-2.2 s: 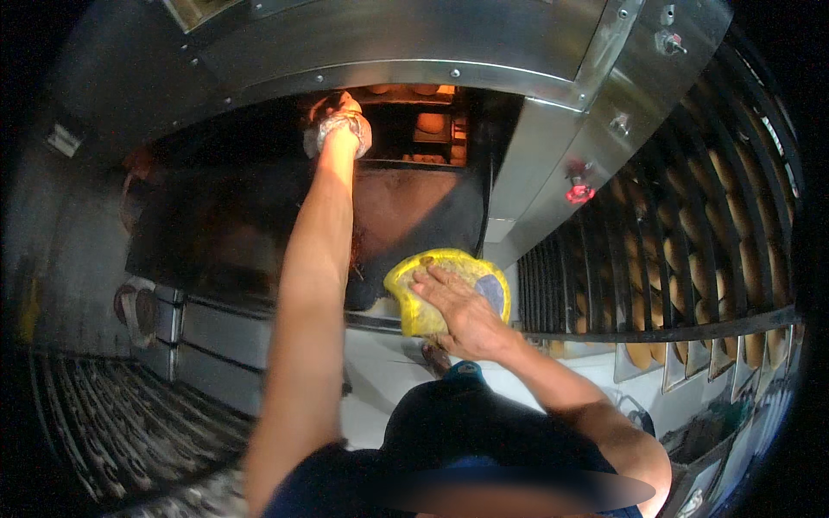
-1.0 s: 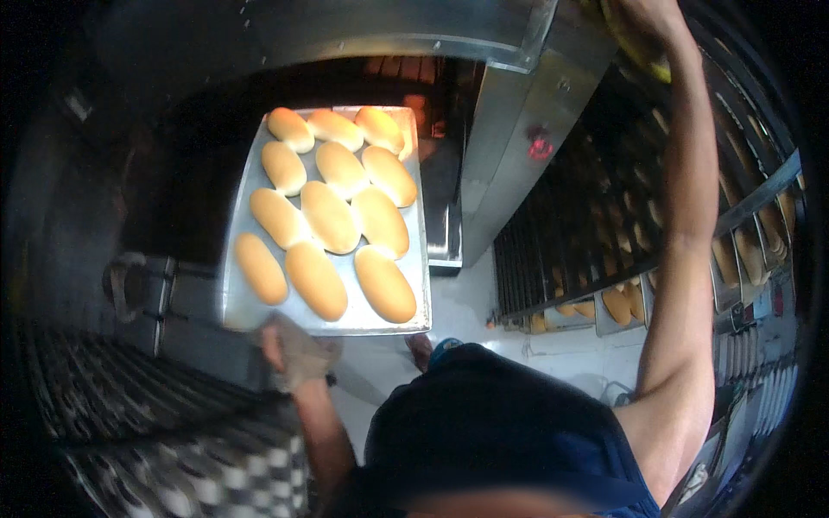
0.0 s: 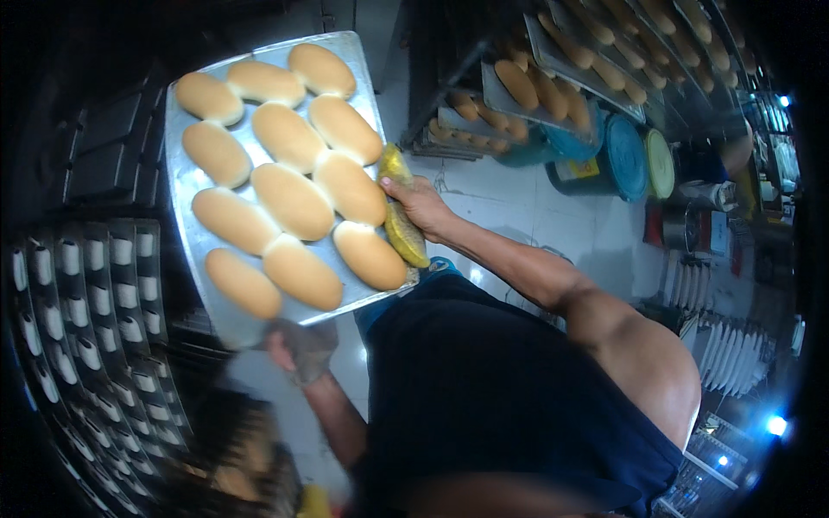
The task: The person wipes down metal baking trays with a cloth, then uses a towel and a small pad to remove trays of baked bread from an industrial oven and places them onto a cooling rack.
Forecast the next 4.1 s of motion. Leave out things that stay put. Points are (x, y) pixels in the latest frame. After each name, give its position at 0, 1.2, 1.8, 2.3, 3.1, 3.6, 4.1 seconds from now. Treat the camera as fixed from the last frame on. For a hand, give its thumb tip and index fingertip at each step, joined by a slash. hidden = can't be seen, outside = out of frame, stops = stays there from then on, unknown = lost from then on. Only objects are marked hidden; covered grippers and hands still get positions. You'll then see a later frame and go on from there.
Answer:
grey-brown cloth: (308, 347) (422, 241) (445, 133) (435, 272) hidden hidden hidden
yellow oven pad: (400, 210) (509, 186) (531, 251) (505, 235) outside outside hidden
metal tray of twelve oblong rolls: (288, 185) (455, 148) (467, 105) (516, 136) hidden hidden hidden
left hand: (277, 330)/(284, 318) (423, 217)/(424, 213) (447, 114)/(451, 116) (404, 286)/(421, 270) unknown
right hand: (382, 182)/(376, 192) (505, 162)/(499, 168) (538, 232)/(536, 240) (505, 218)/(498, 220) outside outside unknown

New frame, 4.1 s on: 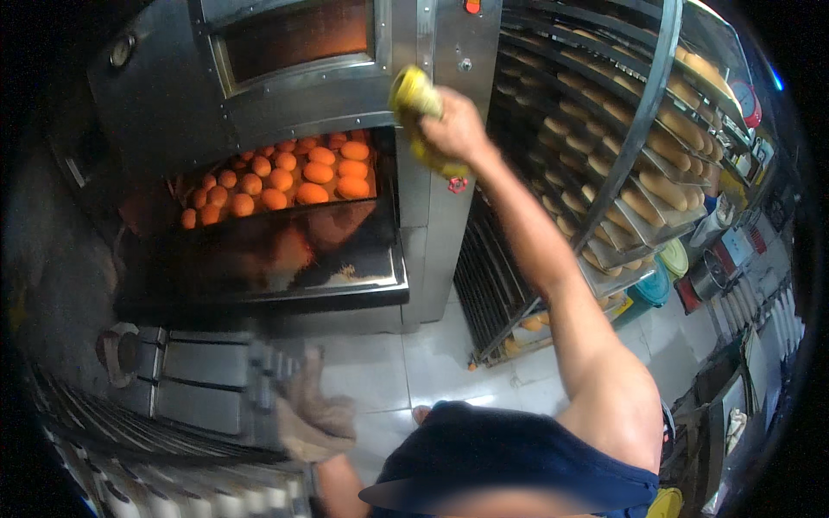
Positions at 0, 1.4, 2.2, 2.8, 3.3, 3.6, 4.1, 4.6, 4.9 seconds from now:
grey-brown cloth: hidden (284, 337) (269, 330) (211, 301) (218, 219) (219, 208) (195, 229) (196, 325) (269, 414)
yellow oven pad: (421, 119) (460, 54) (476, 74) (487, 48) (531, 69) (526, 151) (463, 175) (345, 315) (360, 353)
metal tray of six round buns: (266, 179) (266, 179) (266, 179) (266, 179) (245, 186) (244, 191) (217, 195) (209, 243) (239, 312)
right hand: (423, 118)/(416, 101) (458, 49)/(467, 34) (464, 38)/(469, 8) (475, 29)/(477, 8) (525, 53)/(532, 52) (536, 147)/(549, 135) (474, 181)/(490, 154) (344, 319)/(345, 319) (349, 338)/(346, 350)

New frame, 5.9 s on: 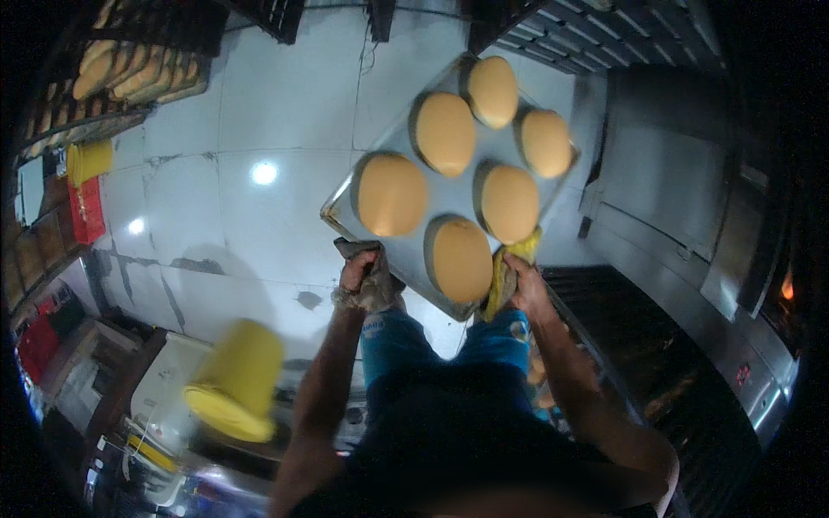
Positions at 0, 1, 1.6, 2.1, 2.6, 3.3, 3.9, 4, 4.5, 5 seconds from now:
grey-brown cloth: (370, 278) (399, 173) (460, 109) (716, 172) (780, 155) (772, 156) (730, 191) (719, 199) (431, 304) (419, 284)
yellow oven pad: (510, 271) (476, 124) (533, 245) (716, 304) (758, 272) (757, 290) (708, 342) (705, 347) (603, 354) (565, 303)
metal tray of six round buns: (459, 179) (425, 85) (460, 10) (460, 10) (460, 10) (460, 10) (460, 10) (460, 10) (460, 10) hidden
metal tray of six round buns: (791, 243) (791, 243) (791, 243) (791, 243) (791, 243) (788, 233) hidden (795, 234) (598, 196) (529, 190)
left hand: (368, 255)/(373, 246) (406, 162)/(407, 156) (448, 105)/(454, 105) (720, 181)/(721, 149) unknown
right hand: (508, 255)/(503, 248) (469, 110)/(467, 113) (530, 245)/(531, 239) (707, 298)/(730, 283) (745, 261)/(767, 256) (758, 291)/(752, 287) (727, 338)/(722, 323) (725, 339)/(720, 323) (615, 338)/(604, 332) (568, 290)/(564, 288)

